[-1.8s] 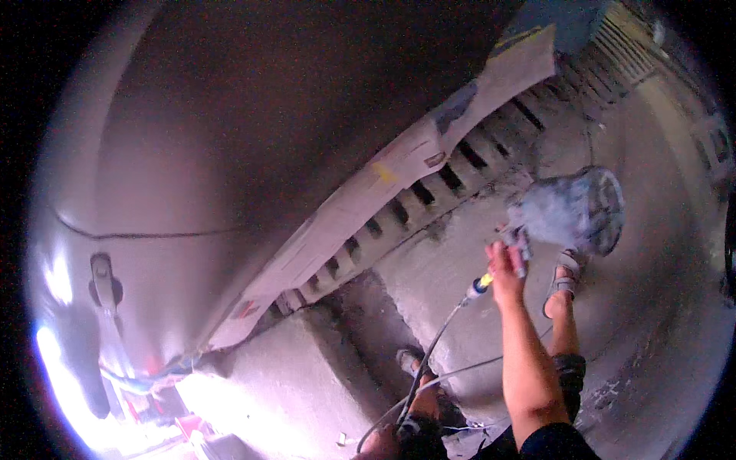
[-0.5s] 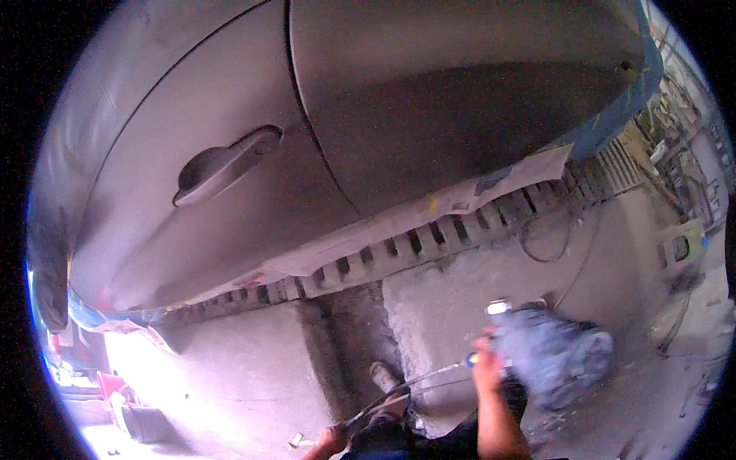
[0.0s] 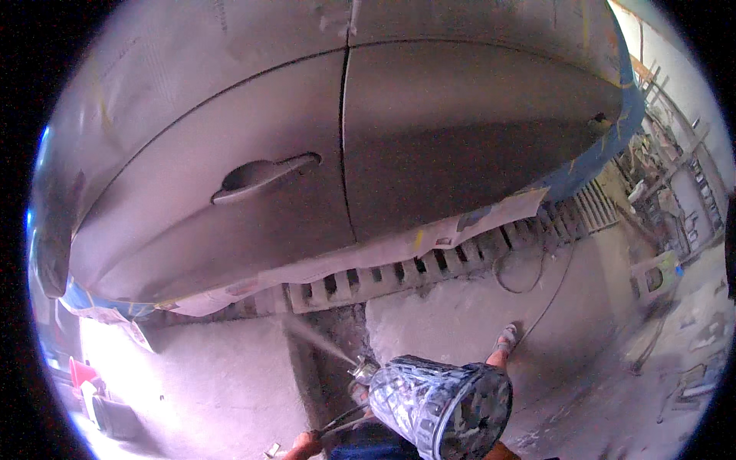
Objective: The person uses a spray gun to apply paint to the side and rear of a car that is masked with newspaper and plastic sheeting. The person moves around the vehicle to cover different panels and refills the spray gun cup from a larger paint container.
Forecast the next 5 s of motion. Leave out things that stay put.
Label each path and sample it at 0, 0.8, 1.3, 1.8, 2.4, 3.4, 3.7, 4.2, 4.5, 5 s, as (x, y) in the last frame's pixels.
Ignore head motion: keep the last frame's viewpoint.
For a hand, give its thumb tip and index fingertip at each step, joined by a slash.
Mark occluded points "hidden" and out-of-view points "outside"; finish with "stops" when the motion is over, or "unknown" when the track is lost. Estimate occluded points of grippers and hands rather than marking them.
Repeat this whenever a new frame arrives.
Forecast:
pink spray gun with paint cup: (414, 397) (392, 391) (626, 299) (530, 257) (593, 168) hidden outside hidden (175, 406) (366, 434)
dark air hose: (343, 422) (336, 425) (381, 379) (373, 379) (355, 418) (342, 441) (332, 450) (324, 433) (251, 446) (260, 446)
left hand: (323, 439)/(319, 437) (315, 438)/(312, 434) (316, 421)/(312, 413) (322, 425)/(319, 422) (287, 434)/(284, 424) (244, 428)/(245, 422) (243, 436)/(245, 428) (227, 430)/(230, 420) (200, 436)/(205, 433) (191, 441)/(195, 438)
right hand: (416, 377)/(418, 369) (388, 411)/(386, 406) (559, 343)/(555, 315) (486, 333)/(476, 319) (552, 301)/(521, 296) unknown

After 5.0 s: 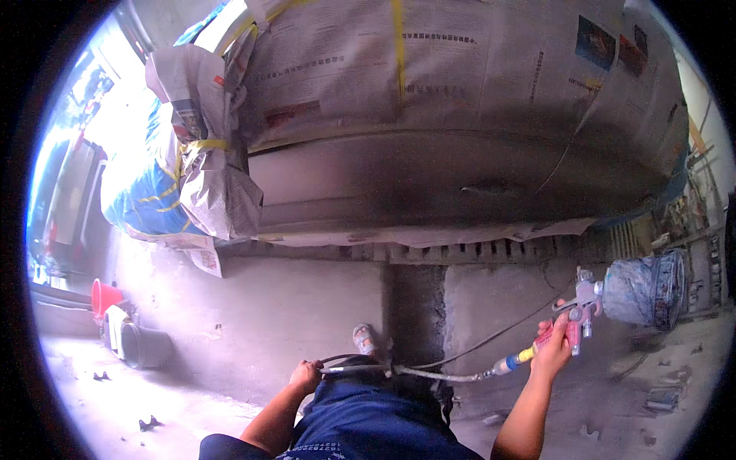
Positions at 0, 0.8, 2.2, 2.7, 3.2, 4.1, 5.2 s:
pink spray gun with paint cup: (600, 299) (527, 275) (414, 313) (552, 325) (506, 317) (527, 315) (404, 298)
dark air hose: (397, 369) (342, 380) (329, 336) (411, 315) (392, 334) (391, 335) (358, 356)
left hand: (320, 371)/(322, 368) (274, 402)/(274, 399) (271, 338)/(269, 338) (349, 350)/(343, 351) (344, 367)/(337, 367) (324, 373)/(320, 366) (317, 367)/(310, 363)
right hand: (565, 315)/(562, 304) (483, 316)/(471, 313) (384, 332)/(382, 326) (523, 314)/(523, 308) (485, 316)/(482, 314) (501, 309)/(496, 309) (399, 316)/(398, 314)

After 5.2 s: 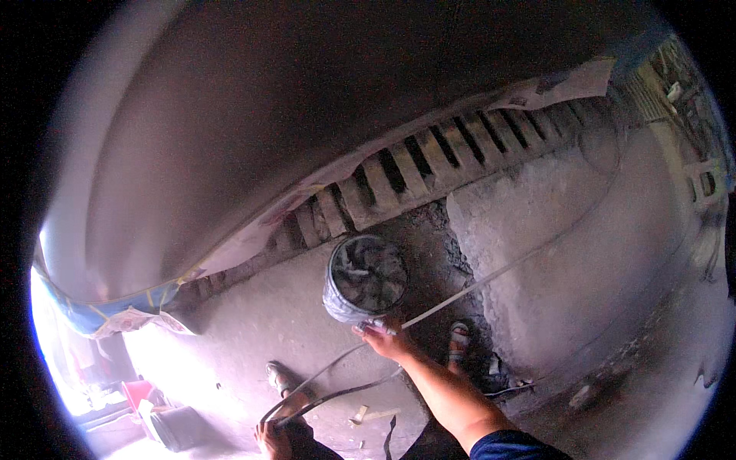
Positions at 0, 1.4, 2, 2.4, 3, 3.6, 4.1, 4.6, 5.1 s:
pink spray gun with paint cup: (361, 290) (433, 299) (461, 315) (276, 408) (286, 394) (157, 436) outside hidden outside
dark air hose: (345, 391) (315, 410) (325, 408) (282, 403) (288, 398) (244, 395) (229, 425) (217, 419) (200, 404)
left hand: (286, 428)/(277, 424) (268, 434)/(262, 428) (270, 426)/(263, 420) (272, 420)/(267, 417) (256, 420)/(248, 414) (227, 419)/(225, 414) (201, 449)/(202, 447) (181, 445)/(182, 444) (172, 439)/(174, 441)
right hand: (362, 326)/(364, 320) (386, 332)/(397, 317) (405, 353)/(415, 341) (285, 397)/(283, 385) (273, 407)/(280, 398) (179, 431)/(180, 418) (139, 456)/(146, 437) outside (126, 448)/(134, 439)

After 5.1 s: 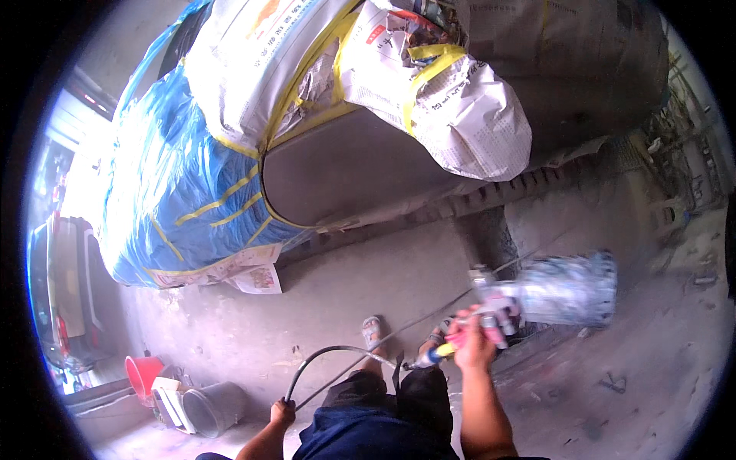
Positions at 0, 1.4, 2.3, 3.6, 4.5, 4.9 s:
pink spray gun with paint cup: (523, 299) (474, 300) (548, 318) (510, 272) (576, 259) (532, 239)
dark air hose: (345, 347) (331, 334) (363, 340) (372, 340) (434, 300) (437, 321)
left hand: (293, 401)/(289, 405) (297, 396)/(296, 397) (303, 394)/(304, 391) (327, 397)/(323, 396) (384, 378)/(380, 372) (392, 346)/(386, 347)
right hand: (478, 319)/(475, 309) (451, 302)/(448, 299) (514, 319)/(511, 314) (486, 285)/(482, 287) (554, 258)/(549, 257) (525, 262)/(520, 263)

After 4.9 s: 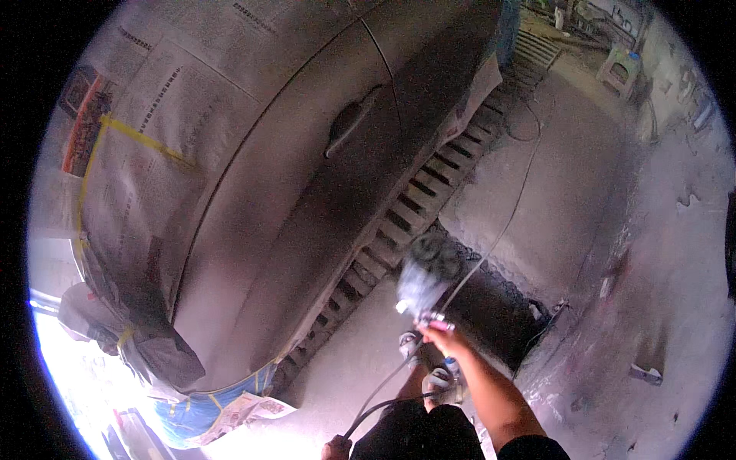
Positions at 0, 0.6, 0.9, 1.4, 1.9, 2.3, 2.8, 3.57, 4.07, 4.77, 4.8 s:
pink spray gun with paint cup: (422, 290) (530, 277) (610, 201) (522, 283) (558, 181) (493, 252) (624, 167) (561, 98) (575, 117) (534, 318) (536, 334)
dark air hose: (391, 402) (416, 369) (439, 345) (416, 375) (401, 330) (389, 377) (443, 320) (491, 279) (498, 291) (488, 384) (485, 386)
left hand: (349, 445)/(347, 446) (359, 420)/(354, 423) (380, 428)/(376, 427) (385, 449)/(385, 449) (366, 429)/(364, 436) (349, 434)/(345, 439) (392, 404)/(384, 409) (497, 394)/(487, 393) (481, 389)/(476, 390) (493, 405)/(488, 415) (487, 415)/(483, 423)
right hand: (424, 325)/(422, 325) (503, 300)/(499, 300) (570, 238)/(563, 240) (495, 304)/(490, 294) (531, 202)/(523, 205) (472, 277)/(468, 281) (594, 187)/(584, 191) (549, 119)/(548, 126) (572, 144)/(565, 143) (558, 282)/(528, 268) (552, 304)/(521, 290)

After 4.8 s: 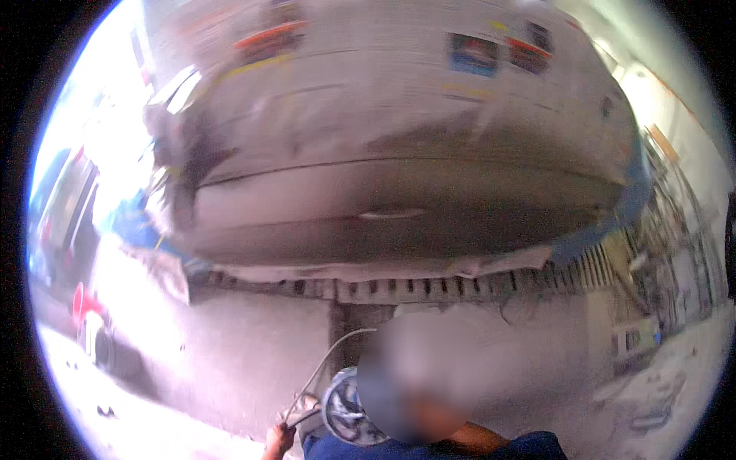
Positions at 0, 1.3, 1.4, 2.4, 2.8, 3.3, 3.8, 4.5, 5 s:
pink spray gun with paint cup: (352, 406) (138, 342) (123, 338) (69, 292) (70, 268) (67, 246) (70, 237) (71, 255) (63, 225)
dark air hose: (306, 415) (154, 375) (141, 370) (71, 329) (69, 299) (65, 278) (73, 260) (77, 255) (66, 243)
left hand: (288, 429)/(281, 432) (137, 382)/(137, 385) (123, 376)/(124, 379) (69, 323)/(69, 323) (54, 298)/(55, 298) (50, 278)/(50, 278) (64, 251)/(64, 250) (69, 235)/(69, 234) (58, 232)/(58, 232)
right hand: (375, 403)/(369, 380) (136, 344)/(136, 335) (121, 339)/(122, 333) (74, 294)/(73, 286) (66, 284)/(68, 280) (62, 257)/(65, 255) (68, 244)/(69, 239) (66, 259)/(67, 258) (59, 232)/(60, 234)

